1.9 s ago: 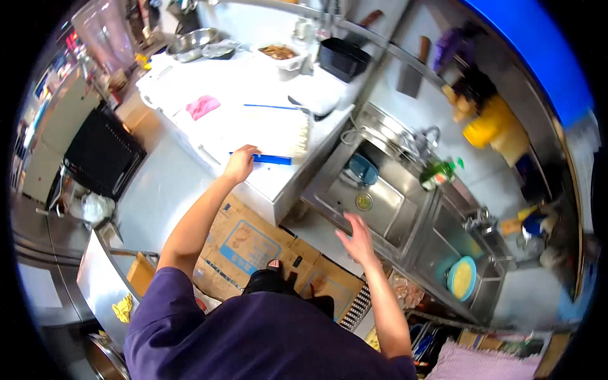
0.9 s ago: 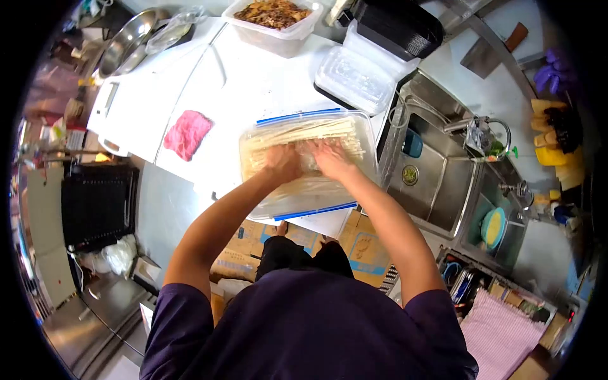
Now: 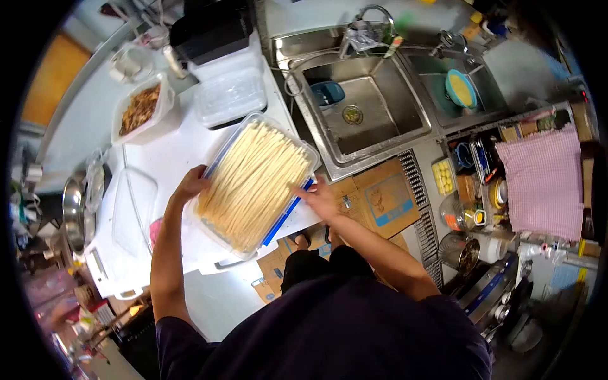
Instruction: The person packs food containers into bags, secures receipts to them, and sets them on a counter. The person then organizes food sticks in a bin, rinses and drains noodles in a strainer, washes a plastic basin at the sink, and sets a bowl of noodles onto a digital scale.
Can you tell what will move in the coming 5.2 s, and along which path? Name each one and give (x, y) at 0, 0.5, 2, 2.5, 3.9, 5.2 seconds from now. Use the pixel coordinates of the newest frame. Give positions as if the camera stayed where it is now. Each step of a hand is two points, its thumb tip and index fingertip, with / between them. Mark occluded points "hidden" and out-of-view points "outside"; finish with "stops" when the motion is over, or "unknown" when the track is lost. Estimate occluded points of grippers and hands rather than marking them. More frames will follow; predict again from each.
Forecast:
clear plastic bin with blue latches: (255, 184) (259, 186) (373, 143) (375, 139) (379, 134) (382, 117)
bunch of pale food sticks: (255, 184) (261, 184) (382, 136) (382, 132) (386, 128) (385, 106)
left hand: (207, 181)/(208, 170) (215, 188)/(223, 180) (367, 165)/(363, 159) (367, 165)/(360, 158) (380, 155)/(378, 151) (385, 115)/(382, 119)
right hand: (294, 190)/(307, 173) (296, 181)/(307, 170) (391, 114)/(391, 104) (373, 121)/(393, 103) (379, 129)/(365, 117) (378, 97)/(365, 99)

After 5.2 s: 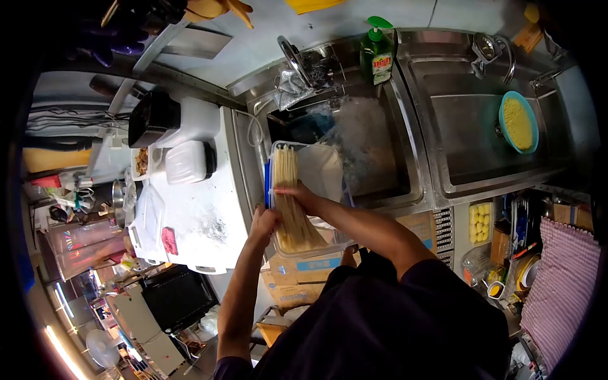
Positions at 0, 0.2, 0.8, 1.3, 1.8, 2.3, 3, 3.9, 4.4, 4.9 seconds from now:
clear plastic bin with blue latches: (308, 198) (303, 190) (292, 172) (293, 173) (287, 176) (286, 177) (284, 178) (282, 185) (290, 187) (304, 211)
bunch of pale food sticks: (290, 198) (287, 191) (287, 174) (289, 175) (282, 175) (278, 176) (275, 177) (274, 183) (283, 187) (296, 210)
left hand: (277, 214)/(281, 214) (271, 205)/(270, 201) (283, 185)/(264, 177) (297, 176)/(270, 173) (295, 182)/(270, 175) (300, 178)/(273, 177) (293, 182)/(270, 179) (292, 193)/(268, 188) (283, 206)/(263, 205) (291, 253)/(288, 242)
right hand: (276, 189)/(274, 183) (276, 176)/(271, 171) (282, 160)/(267, 158) (289, 155)/(270, 154) (294, 164)/(273, 157) (284, 160)/(266, 155) (277, 163)/(259, 160) (272, 168)/(256, 167) (271, 175)/(259, 175) (293, 201)/(294, 156)

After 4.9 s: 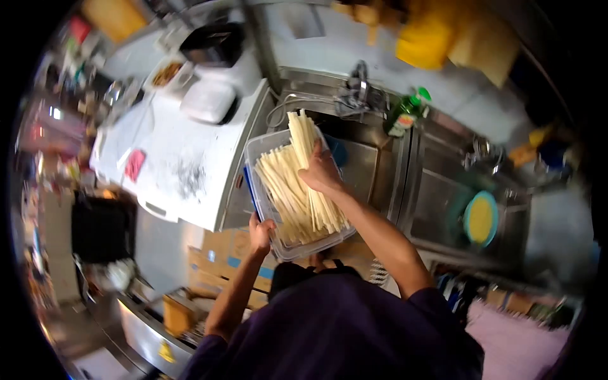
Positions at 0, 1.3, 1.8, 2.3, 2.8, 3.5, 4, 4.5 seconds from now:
clear plastic bin with blue latches: (298, 193) (214, 198) (154, 183) (128, 173) (134, 160) (147, 162) (148, 155) (143, 155)
bunch of pale food sticks: (299, 185) (217, 199) (166, 183) (122, 172) (131, 161) (141, 164) (144, 162) (144, 157)
left hand: (270, 222)/(268, 213) (202, 244)/(205, 218) (151, 216)/(151, 207) (133, 199)/(134, 192) (132, 185)/(132, 183) (145, 188)/(145, 190) (147, 185)/(151, 181) (142, 168)/(145, 166)
right hand: (303, 176)/(321, 144) (201, 184)/(213, 160) (157, 186)/(173, 148) (123, 166)/(124, 142) (132, 179)/(133, 154) (142, 168)/(146, 143) (148, 171)/(146, 152) (167, 132)/(164, 136)

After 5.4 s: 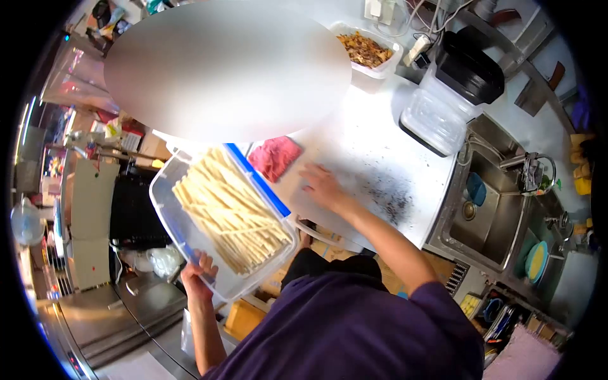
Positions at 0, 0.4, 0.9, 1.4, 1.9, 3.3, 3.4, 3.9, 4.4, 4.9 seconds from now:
clear plastic bin with blue latches: (224, 218) (209, 188) (227, 172) (231, 167) (236, 164) (248, 161) (248, 161) (248, 161) (247, 172) (344, 360)
bunch of pale food sticks: (228, 213) (215, 186) (235, 168) (243, 166) (243, 161) (247, 155) (247, 155) (247, 155) (246, 169) (337, 363)
pink cleaning cloth: (274, 157) (334, 212) (338, 146) (364, 233) (327, 297) (205, 225) (231, 231) (250, 291) (302, 254) (302, 254)
left hand: (200, 269)/(197, 259) (178, 226)/(181, 216) (185, 202)/(191, 194) (187, 200)/(189, 196) (192, 210)/(190, 211) (138, 217)/(141, 221) (159, 215)/(167, 224) (158, 234)/(181, 227) (210, 193)/(229, 187) (404, 329)/(410, 320)
right hand: (305, 188)/(301, 173) (327, 224)/(332, 214) (332, 162)/(337, 153) (344, 244)/(359, 230) (300, 341)/(317, 332) (145, 235)/(149, 220) (164, 228)/(168, 219) (163, 287)/(170, 286) (315, 363)/(327, 360) outside

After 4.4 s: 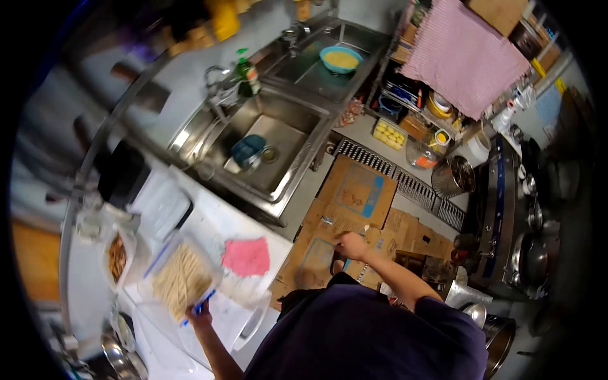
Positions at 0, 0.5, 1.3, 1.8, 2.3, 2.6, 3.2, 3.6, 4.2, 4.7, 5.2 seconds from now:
clear plastic bin with blue latches: (181, 277) (226, 207) hidden hidden hidden hidden hidden hidden hidden hidden hidden
bunch of pale food sticks: (181, 279) (226, 210) hidden hidden hidden hidden hidden hidden hidden hidden hidden
turquoise strainer of yellow noodles: (341, 60) (341, 60) (341, 63) (336, 70) (331, 73) (333, 68) (330, 72) (326, 86) (327, 94) (316, 89) (319, 97)
left hand: (187, 303)/(191, 295) (228, 180)/(225, 178) (335, 67)/(332, 71) (324, 60)/(324, 63) (321, 65)/(320, 68) (321, 62)/(321, 65) (319, 68)/(316, 73) (319, 77)/(319, 81) (324, 93)/(321, 99) (322, 87)/(320, 93) (316, 88)/(313, 94)
right hand: (337, 248)/(335, 238) (391, 174)/(392, 171) (352, 50)/(354, 50) (342, 47)/(344, 50) (338, 48)/(340, 50) (336, 45)/(339, 47) (332, 45)/(334, 47) (331, 48)/(333, 49) (341, 45)/(338, 43) (341, 40)/(336, 40) (335, 52)/(332, 51)

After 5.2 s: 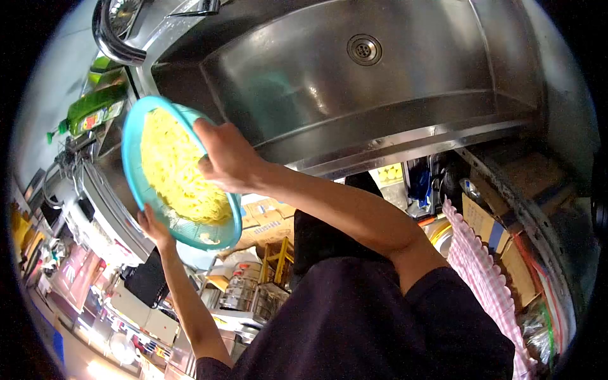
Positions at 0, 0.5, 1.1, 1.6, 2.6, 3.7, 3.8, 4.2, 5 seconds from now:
turquoise strainer of yellow noodles: (181, 173) (89, 226) (84, 242) (194, 177) (95, 254) (119, 227) (175, 173) (109, 262) (109, 252)
left hand: (143, 214)/(145, 209) (110, 271)/(114, 265) (111, 279)/(109, 270) (148, 211)/(150, 205) (122, 280)/(114, 272) (114, 256)/(113, 246) (139, 217)/(137, 209) (116, 272)/(112, 262) (104, 269)/(110, 261)
right hand: (189, 167)/(189, 143) (121, 302)/(86, 252) (99, 336)/(81, 300) (196, 169)/(193, 152) (111, 334)/(85, 293) (134, 268)/(111, 232) (197, 164)/(194, 148) (113, 328)/(90, 297) (105, 316)/(89, 289)

